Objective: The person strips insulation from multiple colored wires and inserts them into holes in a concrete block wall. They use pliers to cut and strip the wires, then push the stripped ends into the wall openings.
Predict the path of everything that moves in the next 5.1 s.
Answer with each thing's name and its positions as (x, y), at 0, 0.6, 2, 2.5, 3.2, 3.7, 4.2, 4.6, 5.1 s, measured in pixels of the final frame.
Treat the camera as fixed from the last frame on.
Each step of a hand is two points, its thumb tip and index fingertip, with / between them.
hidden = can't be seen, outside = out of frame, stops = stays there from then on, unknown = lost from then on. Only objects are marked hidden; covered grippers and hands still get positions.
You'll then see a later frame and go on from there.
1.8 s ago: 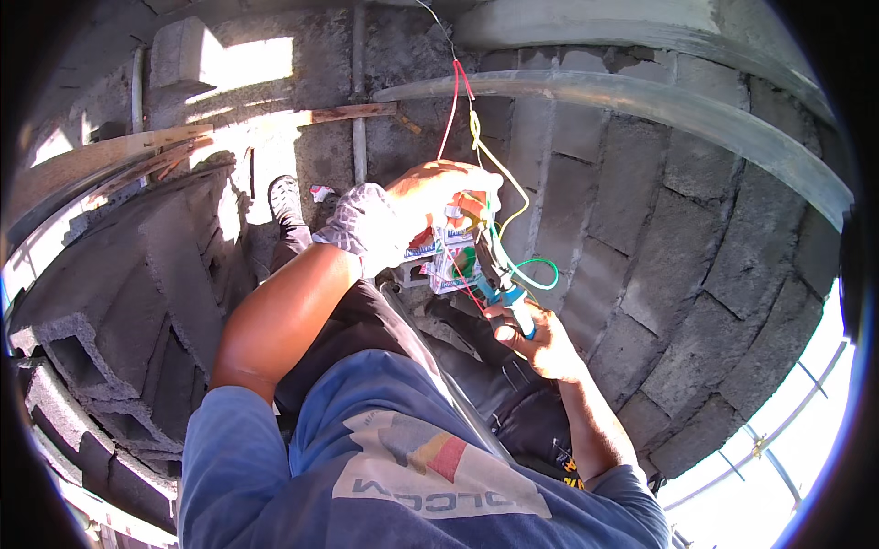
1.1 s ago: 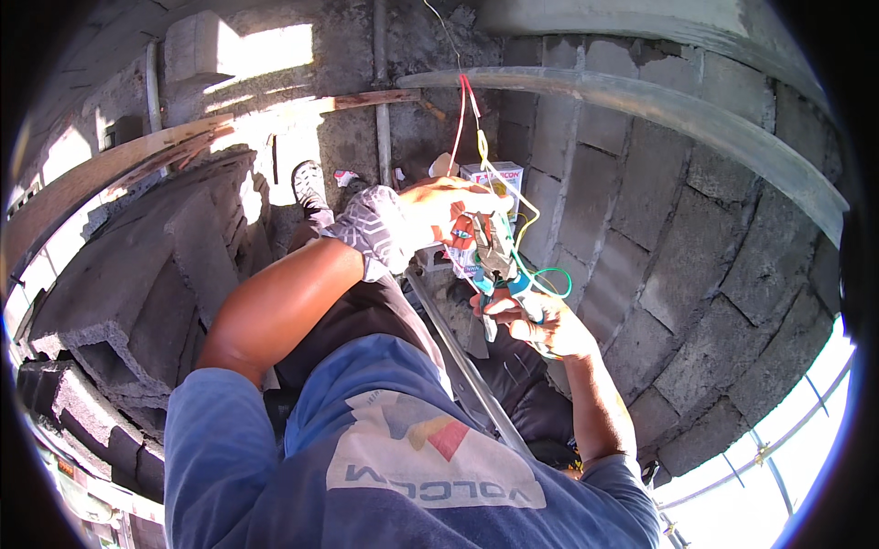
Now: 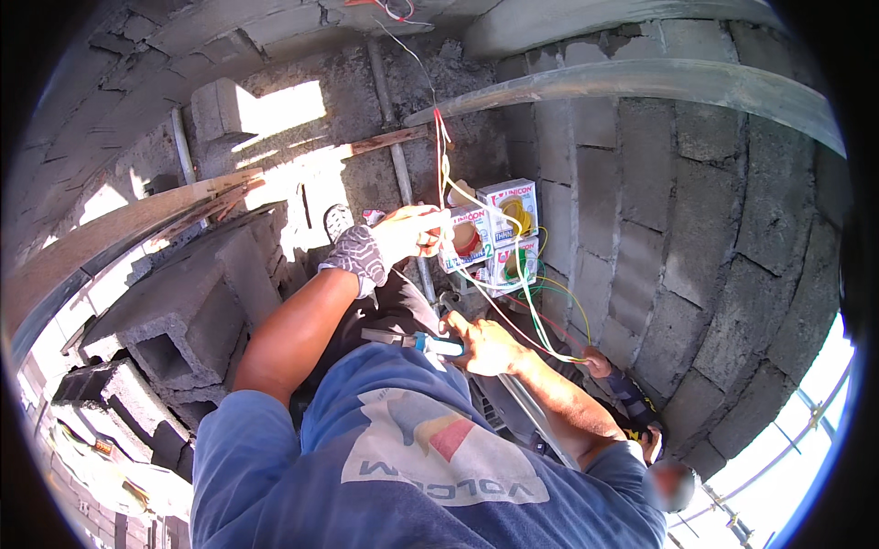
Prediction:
blue-handled pliers: (426, 342) (531, 264) (520, 272) outside hidden hidden hidden hidden hidden
bundle of red, yellow and green wires: (445, 222) (425, 234) (466, 229) (468, 214) (481, 154) (469, 181) (440, 205) (413, 179) (417, 187)
left hand: (444, 220)/(448, 225) (417, 251)/(430, 224) (452, 226)/(466, 226) (468, 225)/(471, 233) (456, 186)/(459, 191) (480, 219)/(472, 234) (444, 252)/(451, 250) (394, 137)/(405, 146) (405, 135)/(404, 148)
right hand: (448, 355)/(450, 329) (511, 309)/(522, 294) (511, 312)/(523, 299) (383, 40)/(396, 13) unknown

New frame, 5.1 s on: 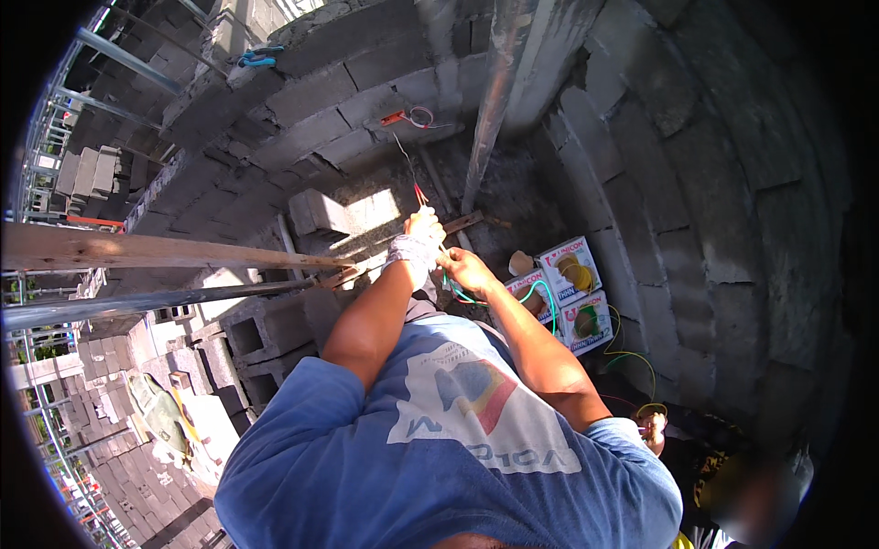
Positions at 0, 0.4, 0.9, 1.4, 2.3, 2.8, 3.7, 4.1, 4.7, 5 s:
bundle of red, yellow and green wires: (435, 242) (443, 246) (458, 236) (440, 243) (462, 197) (420, 142) (385, 99) (383, 64) (367, 62) (389, 195)
left hand: (423, 207)/(423, 216) (422, 207)/(433, 213) (421, 189)/(447, 199) (406, 199)/(428, 206) (404, 204)/(417, 203) outside (179, 14)/outside (257, 18)/(273, 21) (371, 107)/(378, 116) (386, 142)/(392, 145)
right hand: (440, 255)/(444, 261) (454, 255)/(453, 264) (465, 252)/(461, 261) (447, 268)/(445, 280) (467, 220)/(473, 230) (454, 194)/(466, 205) (389, 111)/(403, 125) (377, 70)/(388, 85) (363, 61)/(375, 75) (351, 147)/(365, 159)

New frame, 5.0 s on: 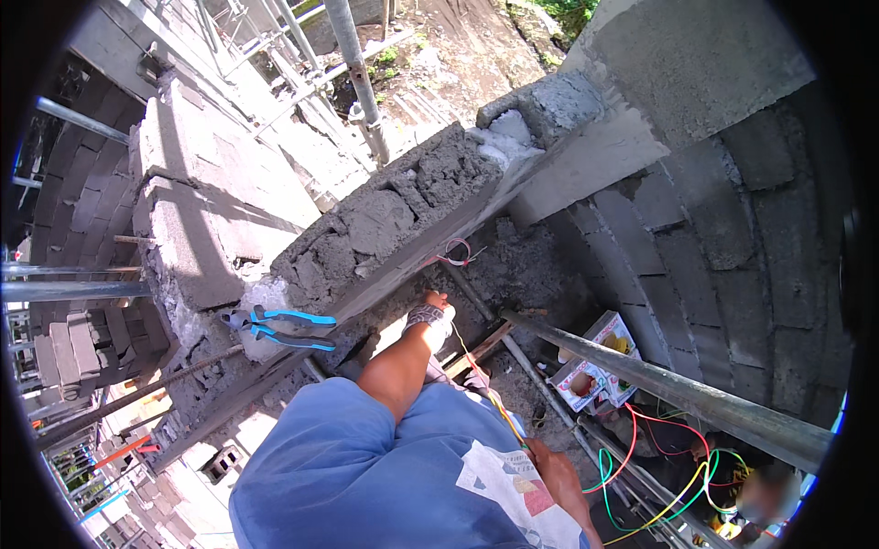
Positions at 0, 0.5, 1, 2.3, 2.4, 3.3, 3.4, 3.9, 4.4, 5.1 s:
bundle of red, yellow and green wires: (508, 416) (528, 410) (556, 407) (544, 394) (543, 396) (516, 396) (514, 393) (508, 388) (508, 384) (502, 371)
left hand: (430, 293)/(439, 298) (446, 300)/(453, 304) (453, 296)/(454, 294) (514, 374)/(499, 363) (511, 374)/(495, 363) (494, 381)/(472, 363) (493, 380)/(471, 360) (486, 372)/(462, 351) (487, 370)/(464, 350) (478, 354)/(466, 348)
right hand: (520, 455)/(525, 447) (547, 447)/(547, 436) (580, 435)/(578, 430) (552, 426)/(560, 404) (549, 427)/(557, 406) (533, 427)/(539, 409) (530, 426)/(536, 408) (522, 421)/(525, 401) (524, 419)/(529, 395) (520, 414)/(523, 390)

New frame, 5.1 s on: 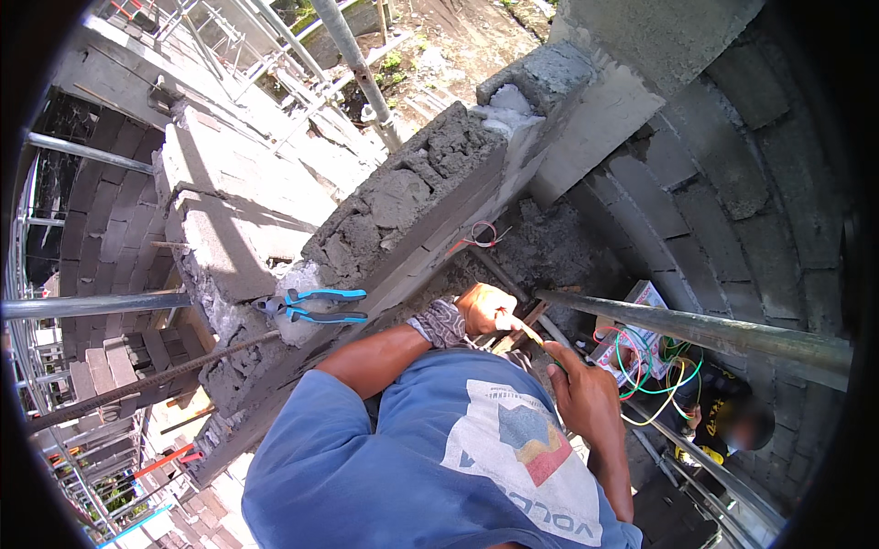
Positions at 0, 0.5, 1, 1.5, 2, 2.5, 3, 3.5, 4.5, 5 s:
bundle of red, yellow and green wires: (532, 334) (493, 292) (472, 286) (461, 297) (452, 293) (462, 288) (459, 278) stops
left hand: (508, 322)/(496, 317) (495, 332)/(494, 315) (442, 280)/(448, 286) (448, 267)/(453, 268) (440, 259)/(443, 259) (444, 256)/(443, 253) (434, 261)/(446, 262) (445, 253)/(450, 254) stops
right hand: (552, 371)/(552, 347) (498, 309)/(504, 303) (481, 297)/(480, 294) (473, 308)/(474, 309) (463, 300)/(464, 298) (473, 303)/(471, 296) (467, 288)/(467, 289) (470, 276)/(467, 275) (452, 263)/(455, 261) (454, 265)/(456, 261)

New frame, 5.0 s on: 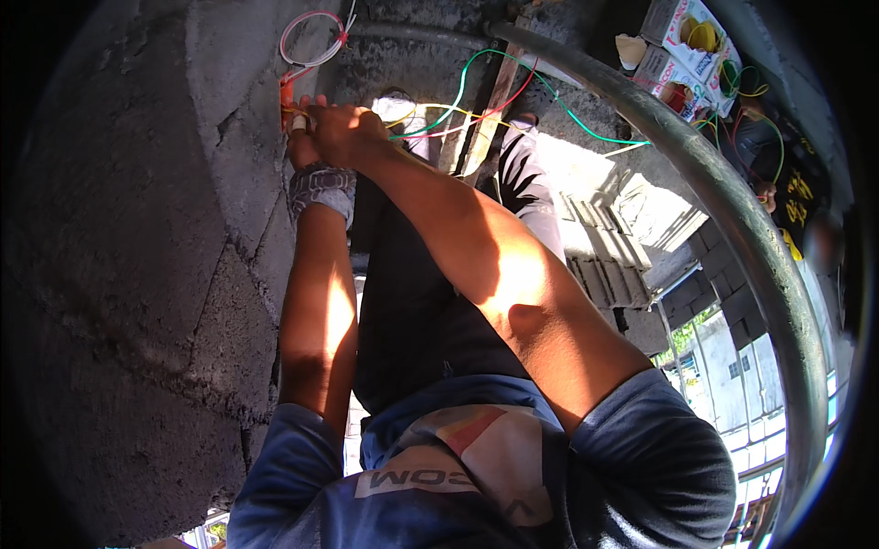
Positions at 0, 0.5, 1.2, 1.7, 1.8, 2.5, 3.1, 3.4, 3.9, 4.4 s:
bundle of red, yellow and green wires: (336, 129) (322, 117) (326, 123) (353, 124) (370, 127) (329, 120) (398, 183) (462, 222) (551, 211) (647, 538)
left hand: (301, 117)/(309, 101) (304, 139)/(309, 121) (321, 157)/(327, 146) (421, 229)/(417, 207) (417, 222)/(413, 202) (411, 211)/(406, 200) (329, 134)/(346, 122) (353, 114)/(354, 128) (325, 121)/(334, 130) (620, 532)/(676, 533)
right hand: (309, 135)/(312, 114) (304, 130)/(298, 117) (305, 128)/(305, 135) (288, 123)/(293, 125) (289, 121)/(291, 124) (340, 137)/(343, 133) (432, 251)/(444, 236) (546, 374)/(557, 344) (692, 315)/(698, 297) outside/(693, 541)

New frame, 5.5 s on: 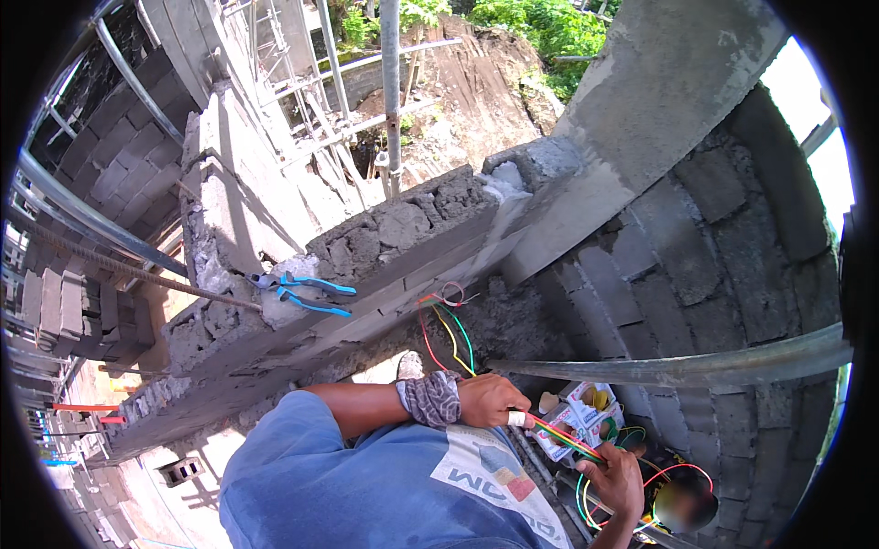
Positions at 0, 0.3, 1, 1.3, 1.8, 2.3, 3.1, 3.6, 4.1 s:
bundle of red, yellow and green wires: (556, 434) (558, 435) (549, 431) (537, 429) (541, 440) (579, 464) (537, 439) (554, 420) (491, 397)
left hand: (527, 425)/(517, 417) (527, 426)/(512, 417) (521, 426)/(501, 414) (517, 431)/(499, 414) (521, 439)/(508, 427) (552, 452)/(577, 455) (465, 374)/(466, 370) (498, 399)/(510, 388) (449, 377)/(470, 363)
right hand: (575, 469)/(596, 464) (573, 470)/(593, 465) (563, 461)/(583, 456) (554, 456)/(575, 458) (555, 469)/(575, 468) (596, 484)/(604, 480) (611, 489)/(621, 484) (610, 450)/(618, 443) (528, 435)/(533, 420)

